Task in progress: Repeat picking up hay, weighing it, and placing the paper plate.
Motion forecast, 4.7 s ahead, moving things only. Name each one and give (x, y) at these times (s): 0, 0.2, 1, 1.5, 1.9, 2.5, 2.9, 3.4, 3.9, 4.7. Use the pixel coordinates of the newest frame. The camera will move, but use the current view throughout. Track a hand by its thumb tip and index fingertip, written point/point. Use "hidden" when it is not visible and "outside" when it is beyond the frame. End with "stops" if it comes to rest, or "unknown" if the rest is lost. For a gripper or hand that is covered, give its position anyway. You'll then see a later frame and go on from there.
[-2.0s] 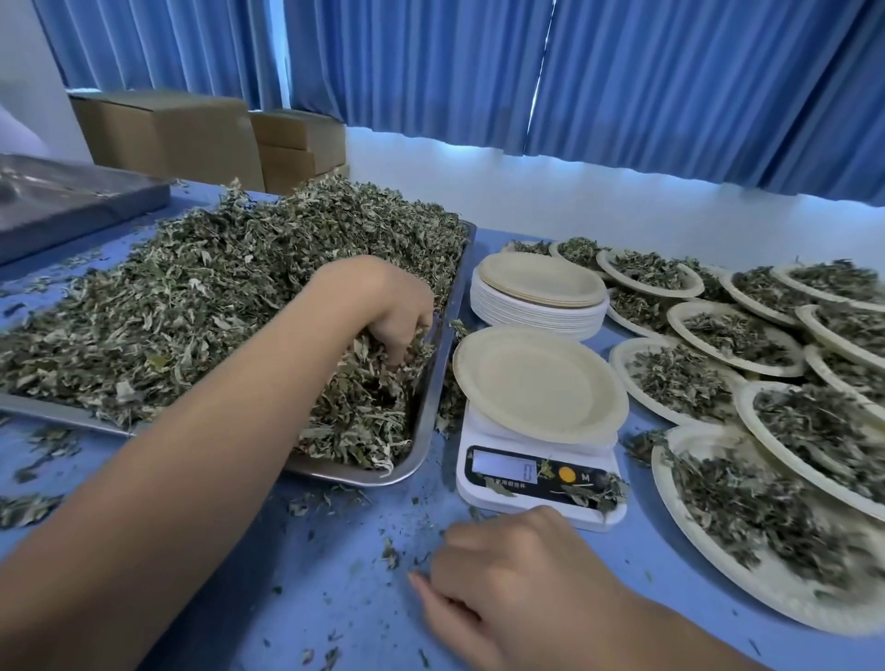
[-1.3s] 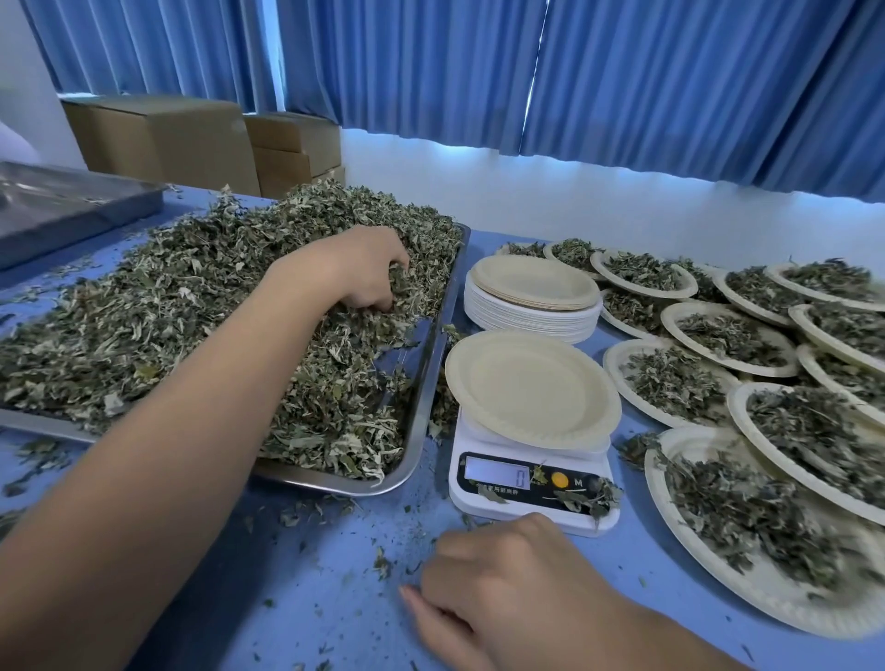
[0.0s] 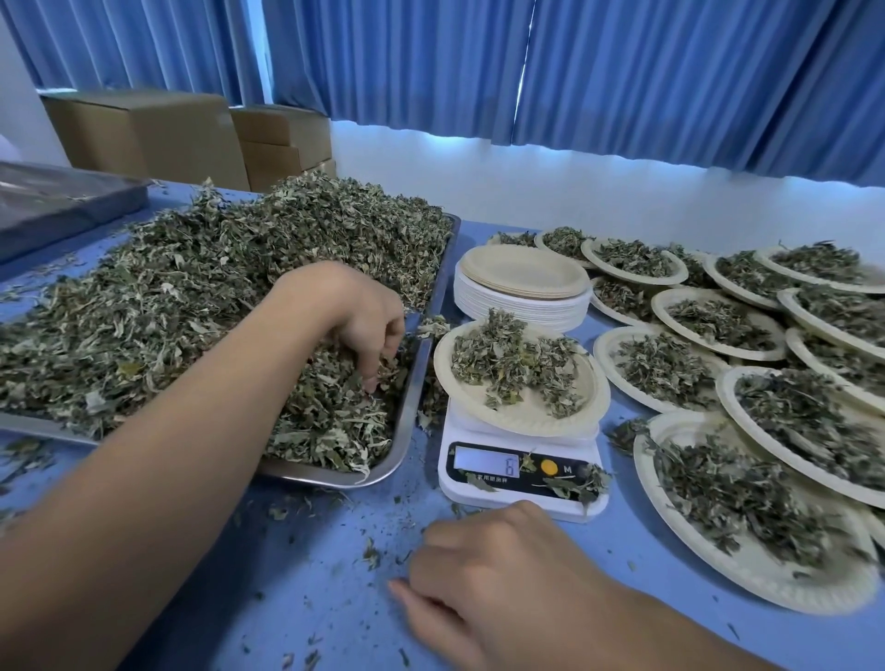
left hand: (364, 394)/(374, 362) (383, 368)/(391, 347) (473, 302)/(475, 298) (430, 334)/(432, 317) (402, 324)/(400, 322) (530, 377)/(540, 346) (530, 337)/(538, 327) (509, 297)/(528, 288) (472, 285)/(495, 279) (502, 349)/(507, 323)
right hand: (396, 574)/(455, 593) (394, 574)/(457, 597) (396, 575)/(458, 596) (396, 574)/(457, 597) (394, 575)/(460, 595) (453, 477)/(515, 532) (408, 560)/(475, 597) (403, 570)/(470, 596) stops

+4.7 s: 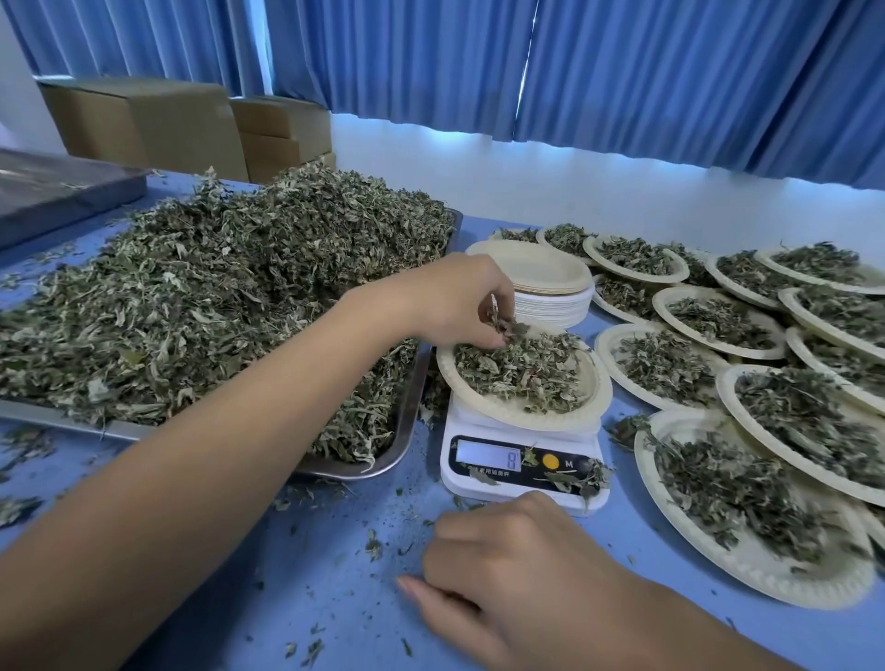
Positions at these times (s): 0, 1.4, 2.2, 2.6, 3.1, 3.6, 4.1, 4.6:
beige paper plate: (524, 374) (524, 374) (524, 374) (524, 374) (519, 372) (524, 373) (632, 335) outside
left hand: (505, 344)/(510, 319) (493, 308)/(490, 303) (501, 322)/(511, 321) (430, 273)/(437, 273) (469, 333)/(467, 322) (469, 346)/(469, 338) (577, 305)/(585, 282) outside
right hand: (403, 567)/(470, 588) (401, 569)/(465, 597) (404, 570)/(473, 594) (406, 566)/(471, 594) (574, 351)/(596, 350) (596, 367)/(617, 366) (720, 339)/(735, 347) outside

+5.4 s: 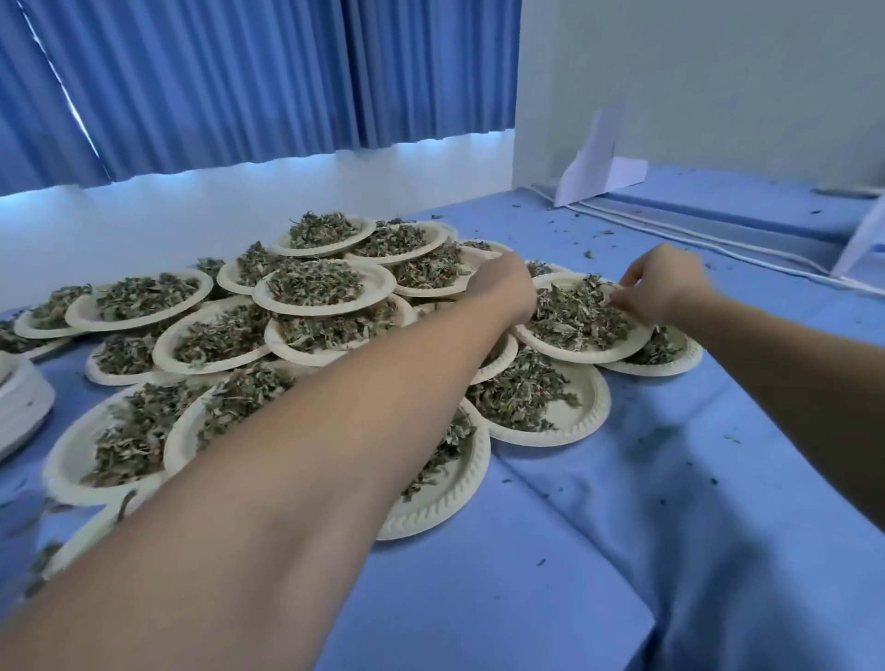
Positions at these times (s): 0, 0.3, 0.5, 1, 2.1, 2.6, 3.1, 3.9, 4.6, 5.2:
left hand: (512, 298)/(512, 289) (517, 298)/(508, 293) (487, 267)/(492, 277) (77, 323)/(86, 337) outside outside outside outside outside outside
right hand: (606, 298)/(627, 303) (606, 299)/(620, 300) (542, 248)/(540, 255) (106, 280)/(103, 298) outside outside outside outside outside outside

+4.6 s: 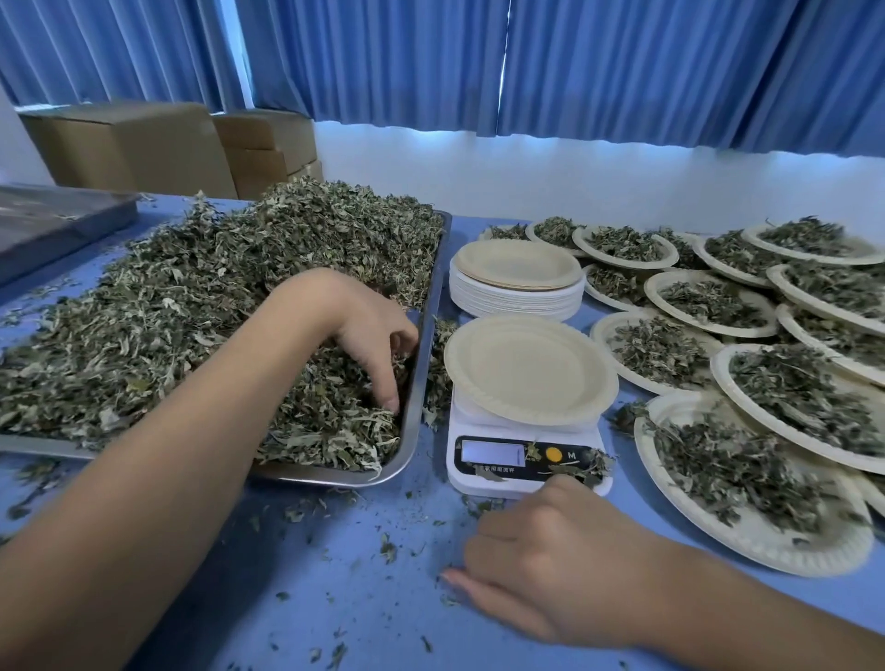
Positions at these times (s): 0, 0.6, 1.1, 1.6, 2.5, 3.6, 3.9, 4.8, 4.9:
handful of dried hay: hidden (402, 331) (420, 255) (533, 365) (533, 365) (533, 365) (533, 365) hidden hidden
left hand: (395, 404)/(408, 357) (394, 351)/(408, 318) (428, 277)/(421, 247) (453, 311)/(443, 311) (377, 348)/(384, 334) (390, 381)/(389, 356) (393, 373)/(401, 346) (488, 336)/(473, 330) (485, 332)/(470, 334)
right hand: (451, 559)/(514, 567) (452, 559)/(511, 572) (451, 557)/(510, 570) (451, 557)/(510, 571) (452, 555)/(513, 569) (452, 556)/(515, 569) (452, 560)/(514, 571) (584, 347)/(582, 327) (596, 349)/(598, 334)

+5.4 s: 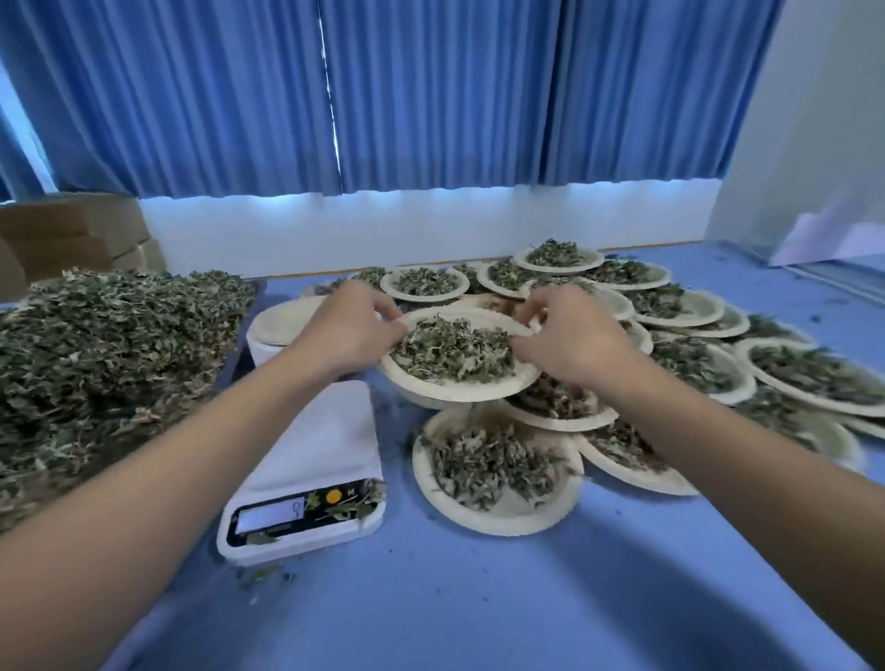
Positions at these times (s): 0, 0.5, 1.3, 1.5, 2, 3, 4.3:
beige paper plate: (459, 354) (760, 346) (759, 344) (759, 344) (759, 344) hidden hidden
beige paper plate: (288, 321) (288, 321) (288, 321) (288, 321) (318, 314) (301, 316) (276, 431)
left hand: (408, 322)/(405, 331) (662, 323)/(665, 328) (653, 299)/(649, 310) (567, 294)/(566, 306) (304, 324)/(302, 337) (291, 335)/(301, 340) (184, 424)/(209, 400)
right hand: (517, 338)/(519, 325) (775, 341)/(777, 327) (704, 293)/(693, 296) (600, 285)/(586, 295) (346, 318)/(345, 331) (322, 326)/(321, 329) (230, 560)/(296, 567)

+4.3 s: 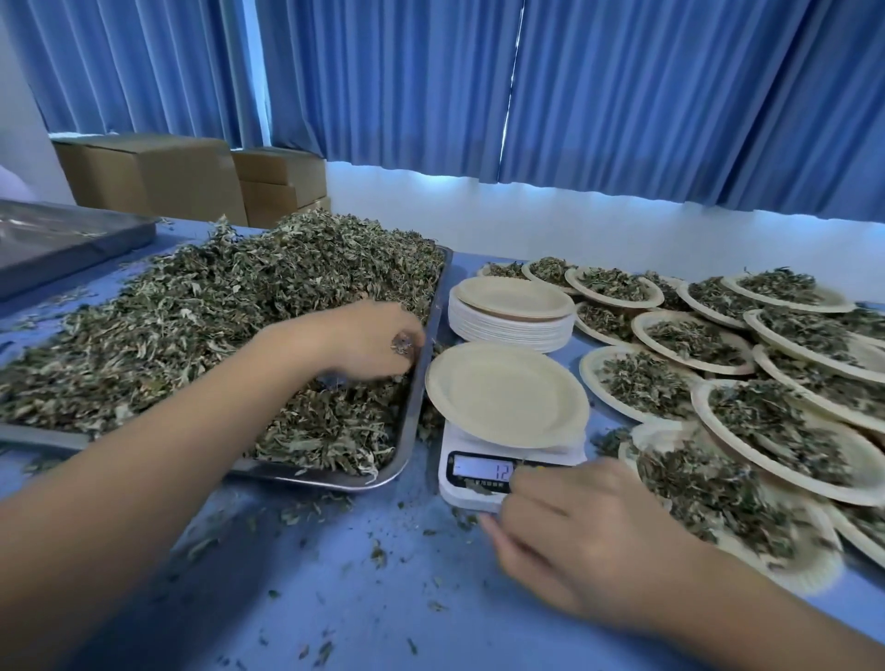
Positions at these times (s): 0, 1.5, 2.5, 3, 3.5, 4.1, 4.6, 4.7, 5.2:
handful of dried hay: hidden hidden hidden (426, 263) (522, 336) (504, 384) stops
left hand: (412, 362)/(427, 347) (370, 450)/(398, 397) (359, 264)/(365, 254) (412, 259)/(410, 256) (542, 339)/(531, 326) (450, 266)/(442, 291) (408, 362)/(411, 337) (399, 381)/(409, 344) (393, 390)/(399, 363)
right hand: (488, 500)/(535, 530) (449, 567)/(507, 588) (445, 567)/(507, 587) (448, 565)/(505, 585) (447, 564)/(507, 582) (447, 566)/(505, 588) (447, 569)/(505, 578) stops

